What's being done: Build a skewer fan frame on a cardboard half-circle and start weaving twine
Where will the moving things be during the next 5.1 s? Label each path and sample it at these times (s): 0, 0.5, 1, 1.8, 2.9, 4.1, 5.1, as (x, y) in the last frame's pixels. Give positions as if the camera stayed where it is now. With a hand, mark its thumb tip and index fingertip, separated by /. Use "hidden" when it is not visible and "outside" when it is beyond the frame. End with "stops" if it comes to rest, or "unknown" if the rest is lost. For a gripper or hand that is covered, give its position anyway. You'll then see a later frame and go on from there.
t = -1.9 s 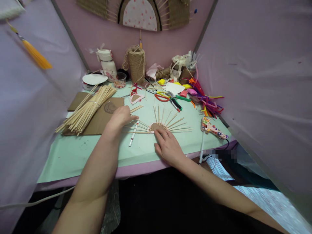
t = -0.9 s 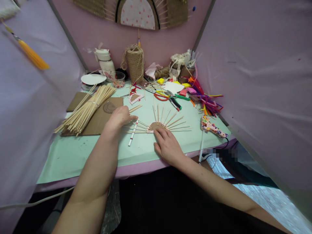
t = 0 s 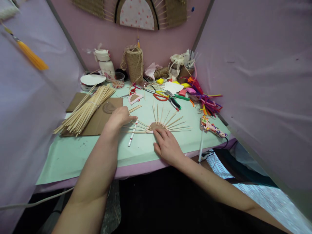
short wooden skewer: hidden hidden hidden hidden (157, 93) (148, 130) (148, 130)
left hand: (136, 118)/(128, 117) (134, 115)/(126, 113) (125, 103)/(122, 102) (120, 100)/(122, 103) (132, 101)/(131, 100) (146, 139)/(148, 138) (147, 139)/(149, 134)
right hand: (155, 142)/(153, 130) (155, 142)/(153, 130) (156, 141)/(154, 131) (158, 87)/(159, 84) (153, 84)/(152, 80) (156, 128)/(151, 124) (154, 130)/(150, 125)

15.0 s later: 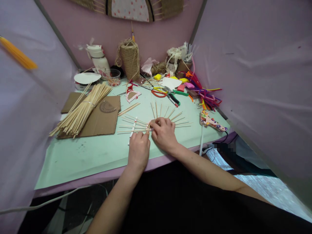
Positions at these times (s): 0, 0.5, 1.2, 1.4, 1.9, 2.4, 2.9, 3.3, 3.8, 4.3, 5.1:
short wooden skewer: (147, 129) (147, 129) (147, 129) (147, 129) (147, 129) (148, 128) (145, 127) (145, 129) (143, 127) (147, 126) (169, 92)
left hand: (146, 137)/(149, 132) (146, 137)/(149, 133) (146, 137)/(149, 133) (146, 137)/(149, 133) (146, 137)/(149, 133) (146, 136)/(149, 133) (146, 135)/(147, 130) (143, 135)/(145, 130) (138, 140)/(134, 135) (141, 138)/(138, 133) (155, 140)/(158, 138)
right hand: (154, 130)/(150, 124) (154, 130)/(150, 124) (154, 130)/(150, 124) (154, 130)/(150, 124) (154, 130)/(150, 124) (155, 130)/(152, 123) (155, 129)/(153, 123) (155, 130)/(153, 125) (155, 130)/(153, 125) (157, 129)/(152, 127) (170, 93)/(173, 98)

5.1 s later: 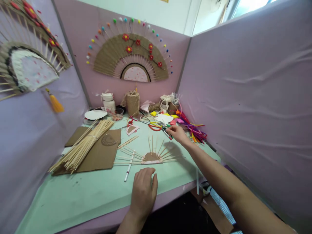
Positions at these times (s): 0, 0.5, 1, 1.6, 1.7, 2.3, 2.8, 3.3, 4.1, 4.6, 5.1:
floral patterned hot glue gun: (201, 154) (201, 154) (201, 154) (201, 152) (200, 152) (204, 143) (163, 147) (157, 147) stops
short wooden skewer: hidden hidden hidden (135, 118) (135, 113) (144, 137) (137, 138) (139, 142) stops
left hand: (153, 175)/(156, 173) (153, 175)/(157, 175) (129, 136)/(130, 136) (133, 124)/(133, 124) (135, 120)/(136, 119) (139, 130)/(138, 133) (129, 128)/(130, 133) (134, 132)/(133, 132) (135, 132)/(134, 132) (135, 132)/(134, 132) (135, 133)/(134, 129)
right hand: (165, 129)/(168, 133) (153, 115)/(155, 113) (191, 136)/(191, 141) (204, 154)/(202, 147) (204, 156)/(201, 148) (199, 151)/(198, 151) (158, 150)/(165, 158) (152, 150)/(164, 155) (151, 150)/(163, 155) (151, 151)/(163, 157) (152, 151)/(164, 158)

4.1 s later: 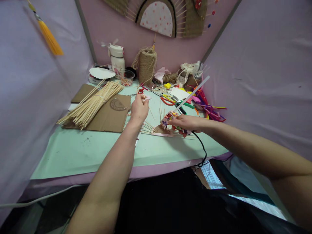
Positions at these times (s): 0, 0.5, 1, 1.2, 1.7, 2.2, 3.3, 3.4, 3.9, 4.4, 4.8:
floral patterned hot glue gun: (172, 120) (172, 120) (172, 121) (172, 121) (185, 112) hidden (215, 131) stops
short wooden skewer: (151, 112) (150, 112) (151, 113) (151, 113) (154, 113) (160, 118) (164, 118) (164, 118) (165, 119) (170, 117) (172, 116)
left hand: (147, 100)/(146, 99) (148, 100)/(146, 100) (147, 101)/(146, 96) (148, 101)/(146, 96) (149, 102)/(148, 96) (155, 107)/(151, 102) (154, 111)/(154, 108) (155, 111)/(154, 108) (158, 109)/(154, 106) (157, 113)/(156, 118) (158, 115)/(158, 112)
right hand: (164, 121)/(176, 129) (165, 122)/(175, 131) (166, 123)/(176, 132) (166, 124)/(176, 132) (180, 115)/(183, 125) unknown

